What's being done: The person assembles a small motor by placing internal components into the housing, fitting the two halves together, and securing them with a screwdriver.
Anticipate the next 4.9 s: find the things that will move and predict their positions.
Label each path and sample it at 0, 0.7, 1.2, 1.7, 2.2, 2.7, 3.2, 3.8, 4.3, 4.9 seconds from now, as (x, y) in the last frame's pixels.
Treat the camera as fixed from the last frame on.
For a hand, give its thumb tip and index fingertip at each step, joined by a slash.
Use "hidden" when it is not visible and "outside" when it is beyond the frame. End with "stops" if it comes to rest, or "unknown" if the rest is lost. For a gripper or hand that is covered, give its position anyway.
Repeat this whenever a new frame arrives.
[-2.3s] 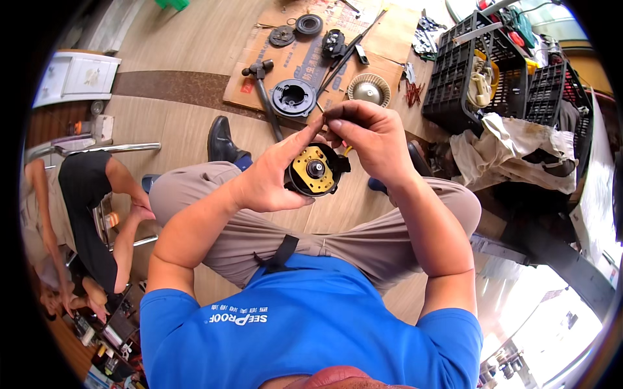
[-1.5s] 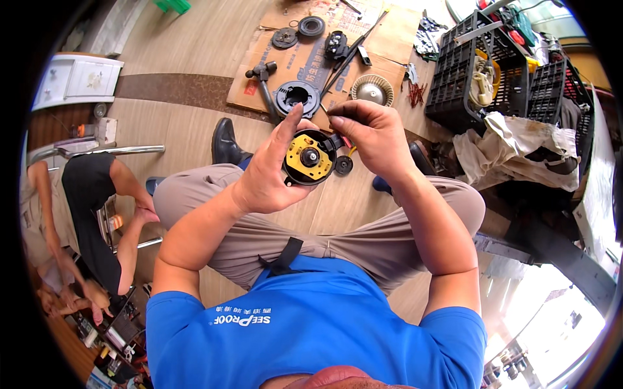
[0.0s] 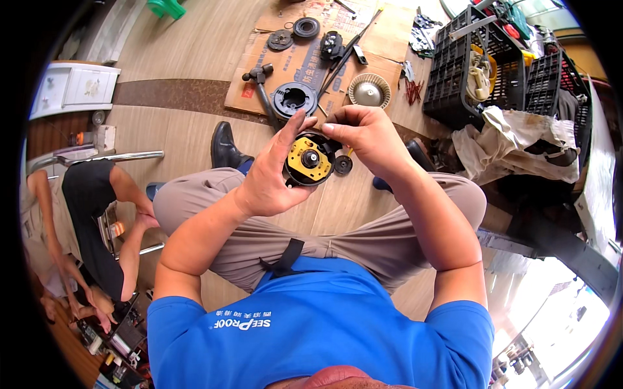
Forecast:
black cylindrical motor with yellow brush plate: (311, 159) (312, 167) (312, 167) (307, 154) (304, 147) (303, 138) (285, 146) (243, 164) (106, 164) (111, 174)
left hand: (311, 179)/(299, 105) (309, 183)/(311, 116) (313, 187)/(312, 117) (310, 176)/(297, 103) (311, 174)/(295, 101) (294, 166)/(292, 96) (271, 166)/(263, 94) (231, 180)/(189, 91) (87, 195)/(73, 172) (94, 189)/(75, 156)
right hand: (322, 127)/(321, 128) (327, 139)/(328, 137) (328, 138)/(328, 141) (324, 144)/(321, 131) (312, 178)/(312, 121) (318, 162)/(310, 111) (309, 188)/(285, 119) (243, 175)/(230, 85) (270, 131)/(274, 133) (263, 127)/(268, 126)

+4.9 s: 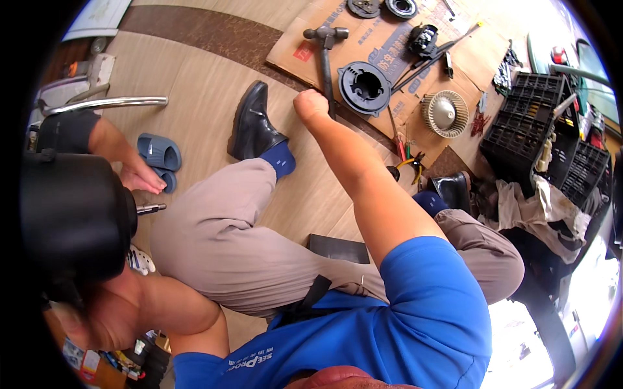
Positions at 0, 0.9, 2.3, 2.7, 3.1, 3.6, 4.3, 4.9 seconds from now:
black cylindrical motor with yellow brush plate: (78, 216) (413, 221) (526, 219) (522, 220) (532, 228) (524, 221) (516, 207) (518, 220)
small metal nut: hidden (465, 147) (531, 218) (530, 247) (525, 236) (526, 230) stops
right hand: (304, 98)/(309, 98) (478, 149)/(458, 143) (532, 230)/(525, 214) (526, 248)/(541, 252) (535, 242)/(522, 231) (535, 234)/(520, 230) (533, 230)/(520, 223) (533, 230)/(515, 232)

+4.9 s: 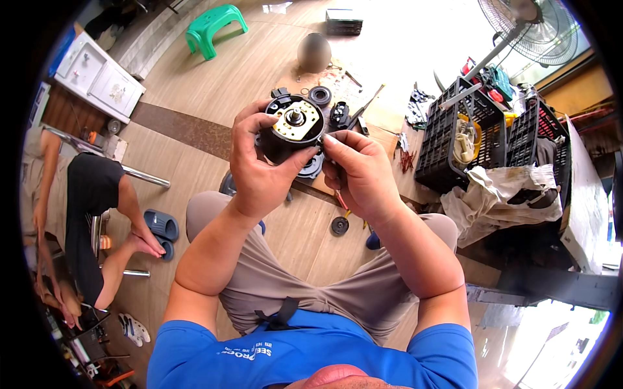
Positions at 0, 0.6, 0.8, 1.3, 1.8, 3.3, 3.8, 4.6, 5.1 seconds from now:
black cylindrical motor with yellow brush plate: (292, 128) (296, 131) (294, 133) (299, 145) (294, 141) (299, 148) (277, 162) hidden hidden
small metal nut: (320, 139) (321, 150) (318, 153) (315, 168) hidden (306, 171) hidden hidden hidden
left hand: (313, 150)/(272, 117) (308, 157)/(266, 127) (312, 163)/(265, 127) (310, 182)/(265, 130) (297, 153)/(271, 111) (310, 184)/(294, 121) (310, 165)/(280, 100) (262, 142)/(246, 102) (282, 131)/(261, 95)
right hand: (326, 136)/(323, 144) (330, 157)/(327, 153) (327, 161)/(327, 153) (316, 174)/(332, 143) (302, 182)/(306, 118) (295, 186)/(334, 112) (328, 177)/(340, 126) (344, 226)/(339, 215) (351, 222)/(350, 214)

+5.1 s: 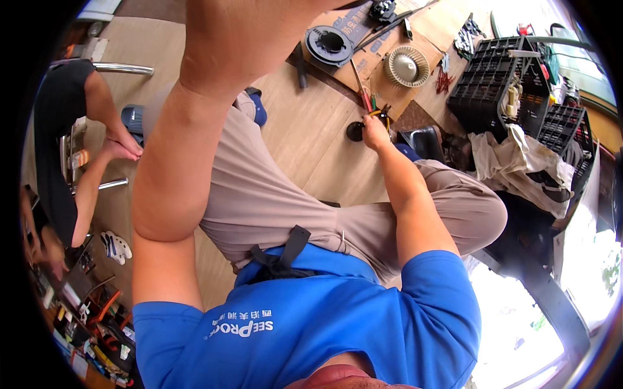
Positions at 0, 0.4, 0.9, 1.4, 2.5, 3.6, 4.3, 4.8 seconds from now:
black cylindrical motor with yellow brush plate: hidden hidden hidden hidden (409, 71) (393, 69) (410, 67) (406, 63)
round black ribbed end cap: (355, 131) (355, 131) (355, 131) (355, 117) (607, 147) (596, 141) (564, 88) (504, 50)
left hand: outside outside outside outside (404, 114)/(422, 31) (396, 104)/(425, 34) (408, 104)/(415, 24) (405, 99)/(411, 18)
right hand: (364, 127)/(364, 117) (376, 133)/(377, 124) (355, 145)/(359, 120) (348, 127)/(363, 103) (455, 122)/(484, 42) (426, 122)/(460, 42) (508, 103)/(454, 41) (512, 65)/(457, 31)

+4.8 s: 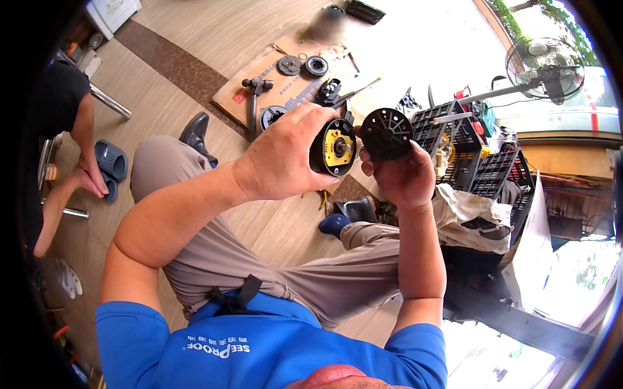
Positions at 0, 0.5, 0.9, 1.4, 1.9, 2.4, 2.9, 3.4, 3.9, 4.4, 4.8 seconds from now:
black cylindrical motor with yellow brush plate: (333, 148) (328, 135) (326, 135) (328, 137) (323, 136) (324, 138) (330, 148) (330, 146) stops
round black ribbed end cap: (386, 134) (375, 131) (371, 132) (371, 133) (354, 142) (342, 142) (347, 154) (343, 153) (341, 152) (338, 150) (336, 147)
left hand: (332, 173)/(339, 115) (328, 166)/(331, 104) (327, 168)/(328, 104) (330, 169)/(330, 106) (334, 170)/(335, 110) (336, 170)/(340, 109) (335, 171)/(346, 119) (335, 172)/(345, 120) (329, 164)/(345, 123) (323, 165)/(346, 122) (326, 171)/(344, 118)
right hand: (416, 137)/(377, 117) (380, 155)/(384, 107) (361, 160)/(370, 115) (354, 156)/(380, 113) (326, 173)/(376, 120) (316, 177)/(364, 122) (318, 184)/(364, 130) (316, 178)/(361, 126) (317, 178)/(354, 128) (314, 177)/(341, 134) (315, 172)/(356, 121)

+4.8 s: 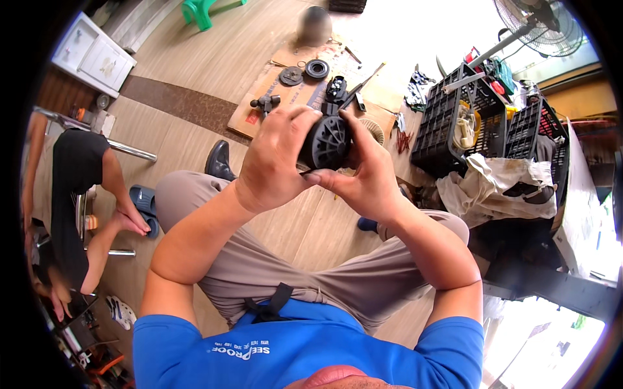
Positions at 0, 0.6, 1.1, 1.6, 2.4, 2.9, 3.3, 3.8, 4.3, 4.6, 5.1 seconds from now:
black cylindrical motor with yellow brush plate: (313, 142) (314, 141) (311, 148) (312, 149) (326, 151) (322, 152) (300, 155) (310, 143) (307, 153) (307, 165) (309, 151)
round black ribbed end cap: (330, 142) (321, 143) (316, 152) (316, 154) (355, 163) (349, 158) (323, 157) (334, 141) (335, 160) (332, 173) (331, 153)
left hand: (325, 168)/(319, 112) (325, 167)/(309, 109) (322, 182)/(309, 119) (322, 184)/(310, 121) (331, 167)/(332, 133) (324, 175)/(333, 130) (318, 188)/(306, 128) (320, 170)/(322, 116) (318, 173)/(319, 145) (320, 181)/(315, 157) (321, 178)/(318, 130)
right hand: (315, 171)/(343, 111) (308, 180)/(342, 118) (309, 190)/(342, 112) (310, 193)/(341, 114) (322, 198)/(354, 123) (324, 196)/(353, 118) (304, 201)/(334, 119) (325, 177)/(331, 114) (328, 207)/(343, 111) (352, 158)/(318, 133) (350, 129)/(312, 130)

